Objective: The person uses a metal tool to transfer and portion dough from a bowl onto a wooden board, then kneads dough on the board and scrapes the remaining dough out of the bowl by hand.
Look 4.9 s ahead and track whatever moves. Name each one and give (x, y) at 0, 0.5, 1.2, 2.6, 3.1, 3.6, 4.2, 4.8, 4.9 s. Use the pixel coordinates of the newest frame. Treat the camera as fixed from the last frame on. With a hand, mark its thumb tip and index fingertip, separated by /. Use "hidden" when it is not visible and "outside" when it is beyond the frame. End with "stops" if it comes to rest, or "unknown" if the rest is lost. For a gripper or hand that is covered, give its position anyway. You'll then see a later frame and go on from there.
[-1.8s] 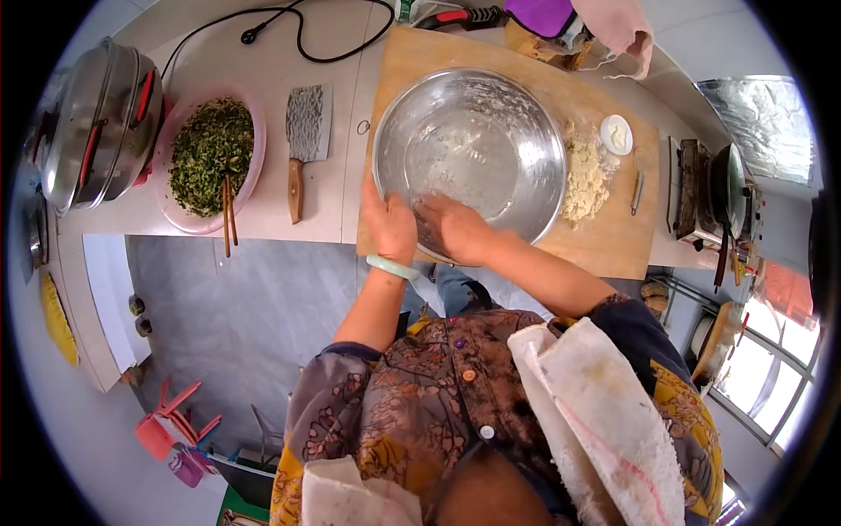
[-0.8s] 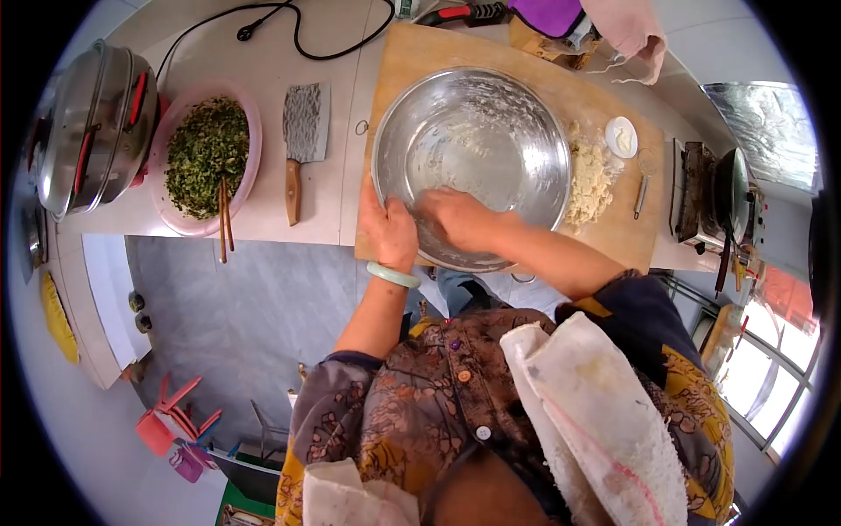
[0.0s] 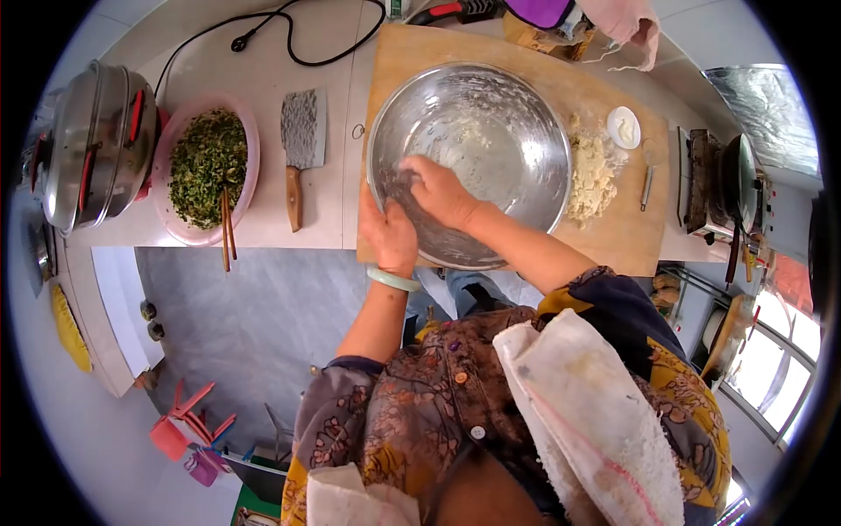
right hand: (418, 174)/(404, 159) (425, 165)/(414, 155) (454, 117)/(446, 107) (445, 135)/(435, 127) (440, 158)/(433, 152) (467, 180)/(452, 171) (465, 220)/(451, 213) (494, 160)/(484, 153) (484, 201)/(472, 195)

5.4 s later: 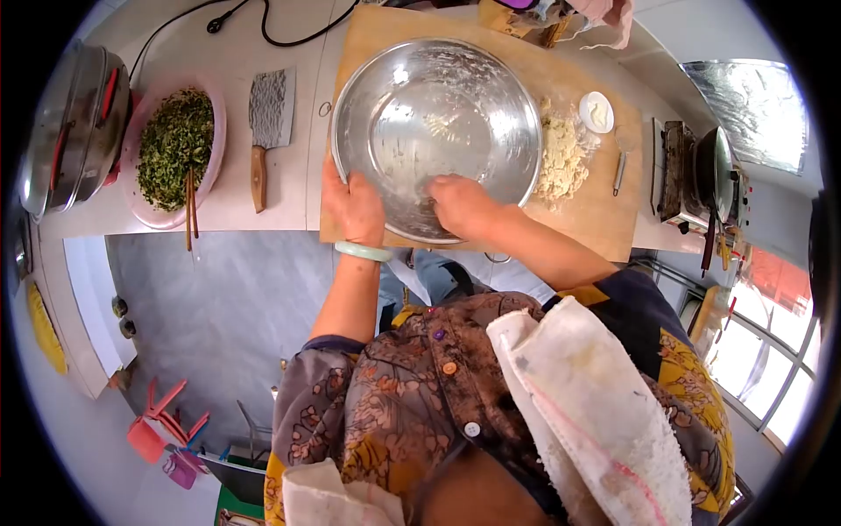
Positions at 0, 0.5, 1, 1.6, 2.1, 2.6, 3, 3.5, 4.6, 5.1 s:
large stainless steel mixing bowl: (436, 139) (436, 140) (436, 141) (438, 141) (440, 142) (438, 142) (439, 142) (439, 141) (440, 137) (444, 107)
left hand: (356, 175)/(349, 145) (356, 171)/(352, 145) (356, 174)/(349, 144) (354, 170)/(349, 146) (358, 173)/(351, 145) (356, 173)/(350, 145) (358, 170)/(352, 144) (359, 172)/(349, 144) (440, 224)/(451, 220) (415, 221)/(420, 206)
right hand: (444, 196)/(434, 192) (423, 193)/(411, 186) (432, 208)/(426, 206) (416, 201)/(407, 193) (426, 177)/(417, 170) (461, 190)/(456, 186) (459, 202)/(455, 199) (441, 206)/(430, 201) (438, 194)/(431, 185) (427, 166)/(411, 153)

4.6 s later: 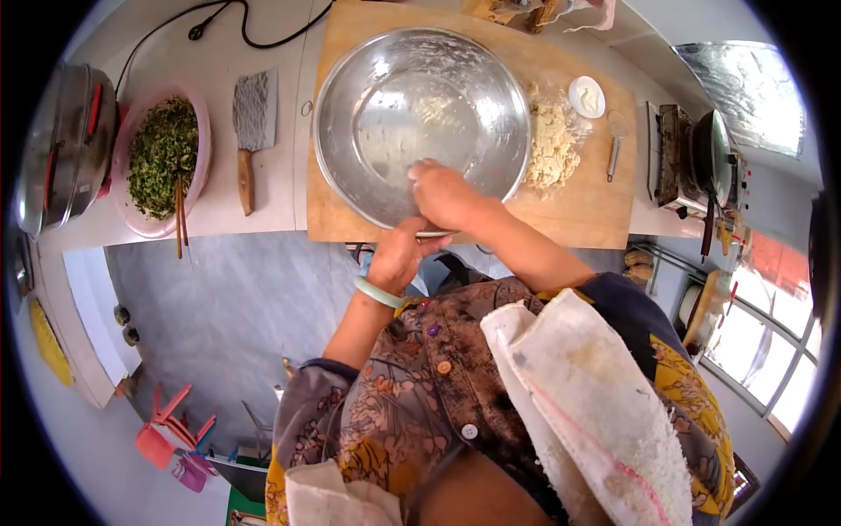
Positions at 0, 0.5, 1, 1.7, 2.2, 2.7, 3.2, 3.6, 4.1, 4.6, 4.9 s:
large stainless steel mixing bowl: (422, 130) (422, 99) (399, 80) (362, 99) (360, 97) (384, 119) (387, 108) (380, 112) (378, 105) (382, 112) (374, 113)
left hand: (425, 219)/(438, 214) (398, 218)/(403, 201) (373, 208)/(371, 178) (342, 237)/(338, 203) (347, 243)/(341, 212) (360, 254)/(360, 230) (357, 248)/(353, 220) (354, 244)/(353, 219) (352, 241)/(350, 213) (360, 243)/(355, 214) (354, 246)/(349, 218)
right hand: (424, 187)/(416, 179) (407, 161)/(390, 149) (404, 184)/(387, 174) (423, 139)/(406, 128) (418, 135)/(400, 116) (433, 59)/(404, 32) (439, 55)/(415, 32) (447, 112)/(430, 101) (439, 95)/(422, 79) (309, 176)/(287, 161) (409, 52)/(404, 27)

